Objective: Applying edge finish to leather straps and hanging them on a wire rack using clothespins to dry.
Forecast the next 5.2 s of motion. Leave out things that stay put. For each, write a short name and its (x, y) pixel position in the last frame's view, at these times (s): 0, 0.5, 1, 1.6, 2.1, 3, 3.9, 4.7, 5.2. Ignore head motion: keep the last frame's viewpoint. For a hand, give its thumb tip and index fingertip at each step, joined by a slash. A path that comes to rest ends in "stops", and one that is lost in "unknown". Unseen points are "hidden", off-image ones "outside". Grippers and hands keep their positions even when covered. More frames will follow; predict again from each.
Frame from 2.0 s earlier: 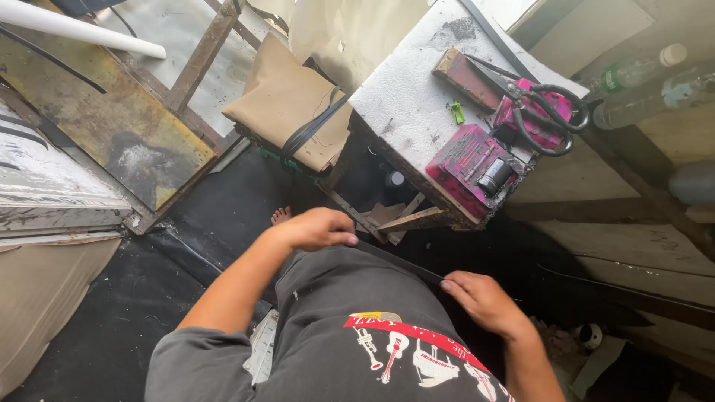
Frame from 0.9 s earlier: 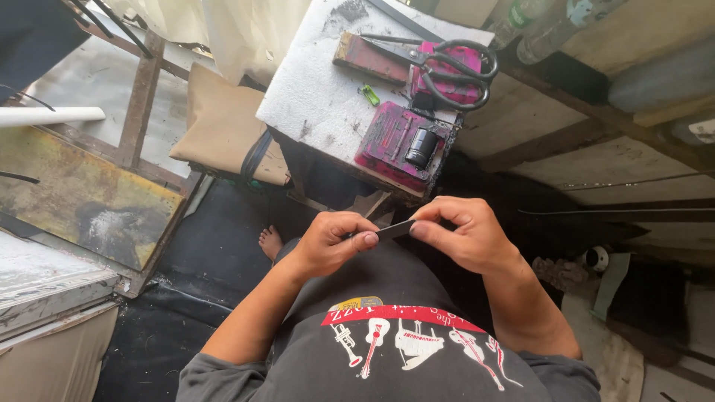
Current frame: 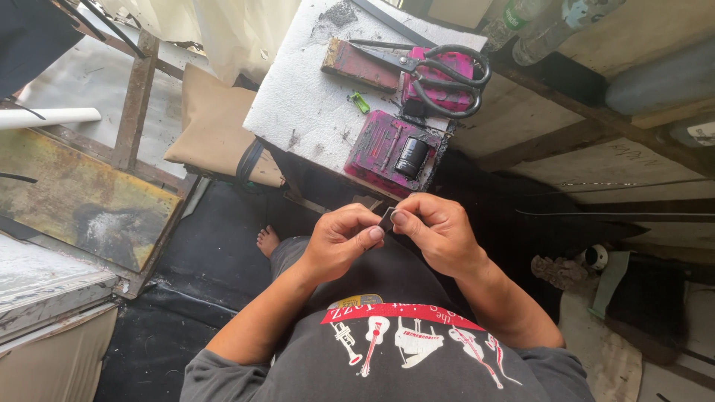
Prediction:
black leather strap: (388, 216) (392, 231) (334, 190) (338, 181) (341, 167) (325, 161) (343, 138) (356, 150) (362, 155)
left hand: (380, 229)/(387, 227) (383, 240)/(389, 239) (326, 199)/(340, 206) (359, 188)/(357, 148) (363, 177)/(362, 132) (349, 173)/(364, 138) (354, 170)/(382, 134) (360, 174)/(390, 135) (357, 181)/(379, 133)
right hand: (397, 212)/(390, 221) (404, 230)/(400, 238) (437, 183)/(452, 157) (403, 190)/(426, 129) (387, 179)/(407, 124) (384, 178)/(403, 121) (383, 179)/(402, 122) (388, 179)/(409, 123) (386, 176)/(408, 121)

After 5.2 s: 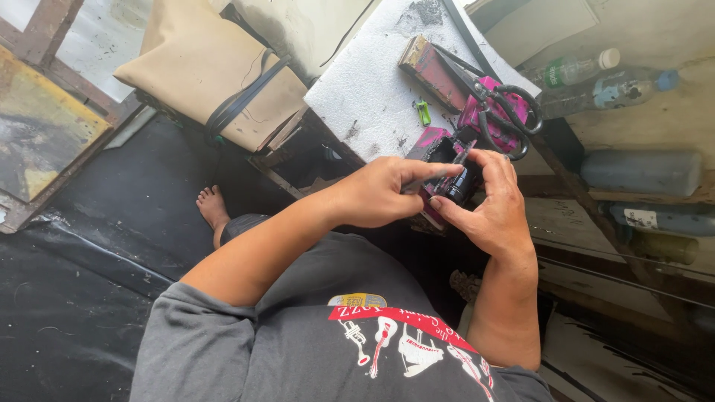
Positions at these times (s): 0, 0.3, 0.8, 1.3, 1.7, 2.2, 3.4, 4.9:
black leather strap: (430, 179) (416, 193) (421, 104) (428, 98) (414, 105) (418, 114) (413, 133) (443, 224)
green clothespin: (423, 112) (423, 112) (423, 112) (427, 114) (413, 129) (409, 144) (411, 152) (414, 150)
left hand: (417, 203)/(455, 163) (398, 199)/(426, 160) (408, 126)/(416, 102) (417, 112)/(418, 103) (405, 121)/(406, 116) (408, 132)/(413, 128) (402, 149)/(413, 145) (451, 235)/(453, 220)
right hand: (433, 201)/(469, 153) (434, 205)/(467, 152) (432, 220)/(483, 146) (431, 213)/(470, 146) (434, 213)/(481, 158) (430, 213)/(482, 162) (429, 213)/(485, 164) (530, 250)/(523, 243)

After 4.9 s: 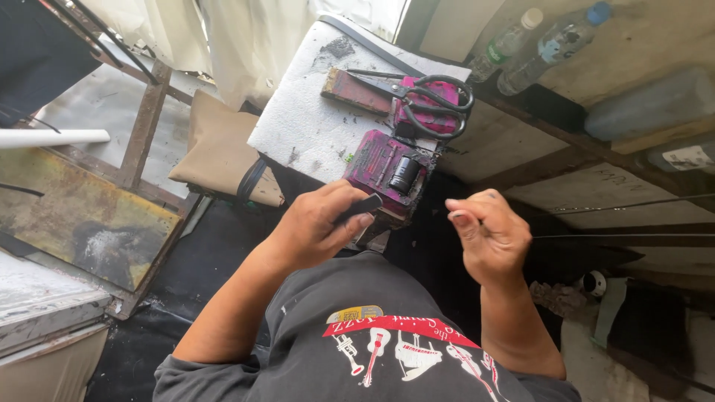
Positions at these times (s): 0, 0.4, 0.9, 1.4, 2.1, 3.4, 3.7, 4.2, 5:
black leather strap: (360, 208) (386, 232) (389, 250) (398, 274) (375, 190) (433, 132) (413, 116) (355, 87) (285, 92)
left hand: (368, 215)/(371, 202) (397, 241)/(405, 220) (392, 259)/(398, 241) (392, 285)/(398, 268) (293, 192)/(285, 187) (355, 148)/(348, 142) (335, 131)/(329, 126) (281, 107)/(272, 102) (224, 86)/(217, 79)
right hand: (453, 210)/(449, 207) (403, 230)/(405, 215) (424, 229)/(435, 200) (433, 265)/(432, 257) (474, 230)/(470, 224) (415, 165)/(423, 155) (420, 163)/(425, 157) (414, 159)/(419, 158) (400, 156)/(397, 157)

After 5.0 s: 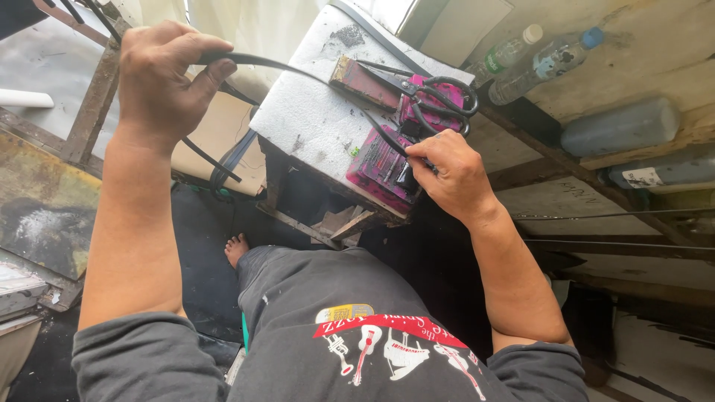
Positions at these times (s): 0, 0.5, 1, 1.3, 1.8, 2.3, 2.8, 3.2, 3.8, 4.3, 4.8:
black leather strap: (302, 74) (347, 119) (294, 101) (298, 102) (298, 99) (301, 98) (301, 99) (427, 173) (448, 189) (469, 205) (487, 219)
left hand: (233, 59)/(226, 50) (353, 133)/(354, 113) (388, 150)/(394, 149) (393, 152)/(400, 152) (394, 153)/(404, 153) (393, 152)/(406, 153) (396, 153)/(406, 154) (400, 154)/(401, 155) stops
right hand: (411, 153)/(410, 154) (412, 156)/(406, 156) (412, 155)/(405, 157) (418, 159)/(412, 162) (434, 168)/(431, 171) (463, 182)/(460, 187) (505, 209)/(503, 214) (535, 236)/(534, 239) (567, 267)/(568, 267) (600, 295)/(602, 288) (629, 320)/(635, 314)

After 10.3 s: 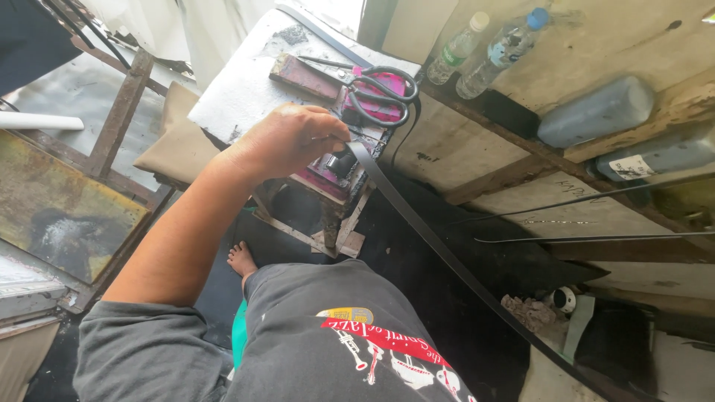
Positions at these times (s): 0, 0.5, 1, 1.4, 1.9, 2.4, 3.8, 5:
black leather strap: (460, 270) (455, 287) (480, 316) (472, 303) (456, 294) outside outside outside
left hand: (334, 143)/(349, 137) (356, 155)/(363, 148) (444, 171)/(429, 166) (573, 154)/(533, 180) outside/(704, 262) outside outside outside

